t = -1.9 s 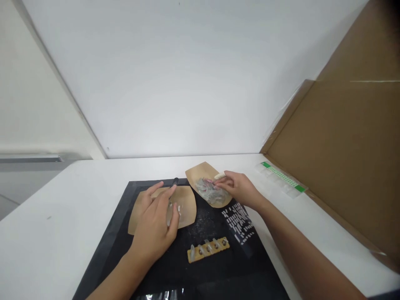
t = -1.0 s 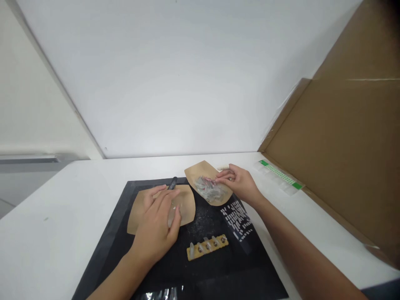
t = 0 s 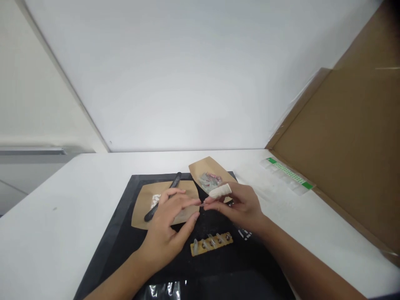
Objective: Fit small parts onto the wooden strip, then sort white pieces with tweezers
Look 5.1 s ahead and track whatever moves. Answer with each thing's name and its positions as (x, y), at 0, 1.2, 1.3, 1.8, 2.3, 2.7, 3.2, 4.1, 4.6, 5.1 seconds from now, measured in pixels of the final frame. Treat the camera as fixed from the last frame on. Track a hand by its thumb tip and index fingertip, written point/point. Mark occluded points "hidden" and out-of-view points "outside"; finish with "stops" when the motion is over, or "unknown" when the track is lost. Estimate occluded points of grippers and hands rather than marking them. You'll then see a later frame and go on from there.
black nail file: (162, 197) (162, 197) (162, 197) (170, 191) (176, 192) (186, 203) (184, 203) (179, 200) (178, 198) (178, 195)
clear artificial nail tip: (202, 205) (200, 202) (200, 200) (203, 196) (198, 200) (198, 196) (192, 201) hidden hidden hidden
left hand: (193, 213)/(200, 203) (179, 200)/(187, 191) (173, 193)/(179, 186) (172, 196)/(171, 189) (177, 197)/(180, 196) (190, 205)/(189, 219) (186, 205)/(193, 213) (181, 204)/(180, 224) (181, 202)/(178, 222) (180, 199)/(175, 219)
right hand: (207, 206)/(210, 199) (204, 201)/(203, 202) (204, 199)/(204, 202) (206, 194)/(208, 200) (200, 198)/(206, 204) (201, 196)/(203, 198) (197, 196)/(202, 209) (193, 189)/(196, 199) (191, 190)/(195, 201) (189, 190)/(195, 199)

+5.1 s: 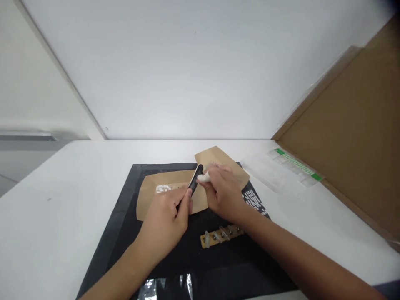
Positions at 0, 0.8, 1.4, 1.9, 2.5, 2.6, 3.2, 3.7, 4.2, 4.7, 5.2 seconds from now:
black nail file: (191, 187) (191, 188) (195, 184) (195, 181) (198, 182) (198, 182) (179, 177) (180, 175) (184, 190) stops
clear artificial nail tip: hidden hidden hidden hidden (206, 183) (207, 183) (217, 182) (213, 191) (211, 195) (210, 200) (208, 205)
left hand: (192, 192)/(187, 212) (192, 192)/(188, 212) (193, 195)/(193, 211) (192, 192)/(192, 208) (193, 194)/(201, 191) (193, 195)/(202, 187) (180, 182)/(179, 170) (179, 185)/(183, 174) (207, 197)/(213, 194) (205, 197)/(201, 189) (206, 198)/(199, 193)
right hand: (202, 181)/(208, 191) (203, 179)/(208, 190) (202, 179)/(209, 190) (202, 182)/(209, 192) (207, 179)/(211, 182) (209, 179)/(212, 180) (218, 177)/(218, 179) (212, 189)/(217, 184) (216, 194)/(220, 200) (228, 204)/(223, 213) (209, 213)/(220, 211)

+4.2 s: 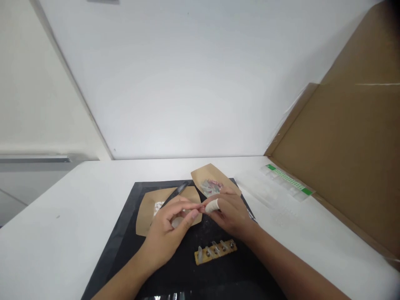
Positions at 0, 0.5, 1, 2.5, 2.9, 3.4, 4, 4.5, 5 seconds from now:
clear artificial nail tip: (201, 208) (200, 212) (198, 218) (234, 243) (233, 243) (232, 245) (232, 245) (232, 245) hidden
left hand: (196, 210)/(202, 207) (195, 210)/(193, 204) (196, 210)/(191, 207) (188, 213)/(193, 191) (197, 224)/(203, 208) (201, 232)/(209, 226) stops
right hand: (205, 207)/(208, 212) (214, 215)/(210, 223) (199, 225)/(207, 222) (240, 256)/(237, 231) (240, 254)/(237, 232) (241, 256)/(234, 233) (239, 258)/(235, 235) (239, 259)/(234, 235) (233, 250)/(235, 239)

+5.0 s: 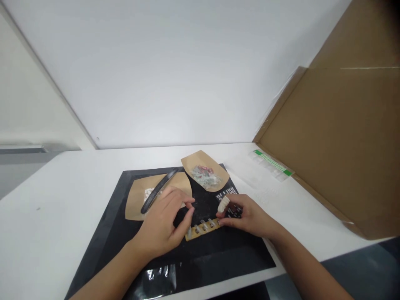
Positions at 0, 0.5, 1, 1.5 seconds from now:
left hand: (189, 210)/(195, 204) (191, 213)/(196, 204) (190, 210)/(194, 202) (188, 213)/(188, 200)
right hand: (219, 225)/(222, 216) (218, 221)/(223, 219) (224, 218)/(225, 223) (223, 219)/(225, 222)

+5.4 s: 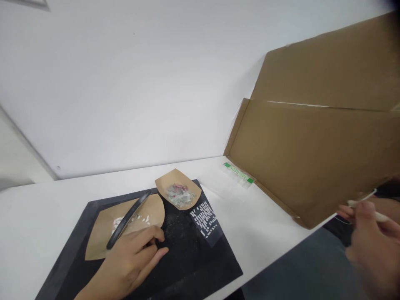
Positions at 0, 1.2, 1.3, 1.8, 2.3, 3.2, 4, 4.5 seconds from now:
clear artificial nail tip: hidden hidden hidden hidden (185, 186) (165, 223) (161, 217) (162, 219)
left hand: (160, 245)/(157, 255) (151, 237)/(169, 223) (152, 237)/(170, 224) (154, 234)/(166, 225) (155, 235)/(166, 226) (161, 227)/(167, 221) (156, 222)/(162, 216) (157, 221)/(163, 219)

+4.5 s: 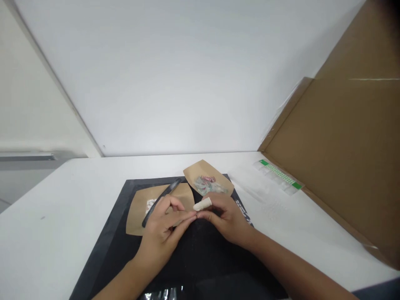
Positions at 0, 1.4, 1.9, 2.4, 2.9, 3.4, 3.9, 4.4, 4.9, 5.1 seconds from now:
black nail file: (160, 199) (169, 192) (170, 189) (176, 191) (180, 203) (192, 214) (185, 198) (184, 205) (184, 207) (185, 208)
clear artificial nail tip: (197, 214) (199, 207) (205, 202) (210, 198) (217, 191) (216, 190) (213, 190) (197, 198) (191, 208) (197, 198)
paper tray with white pieces: (160, 209) (160, 209) (160, 209) (160, 209) (160, 209) (172, 212) (172, 218) stops
left hand: (192, 216)/(198, 214) (165, 197)/(170, 193) (166, 199)/(171, 188) (176, 217)/(178, 189) (177, 219)/(180, 219) (190, 226)/(190, 230) (178, 209)/(186, 187) (183, 211)/(189, 216) (187, 213)/(193, 217) (187, 213)/(193, 217)
right hand: (198, 213)/(197, 211) (204, 207)/(213, 213) (209, 204)/(214, 208) (213, 200)/(221, 203) (219, 193)/(226, 198) (218, 191)/(225, 196) (215, 192)/(221, 198) (201, 198)/(207, 207) (195, 206)/(197, 207) (198, 201)/(200, 206)

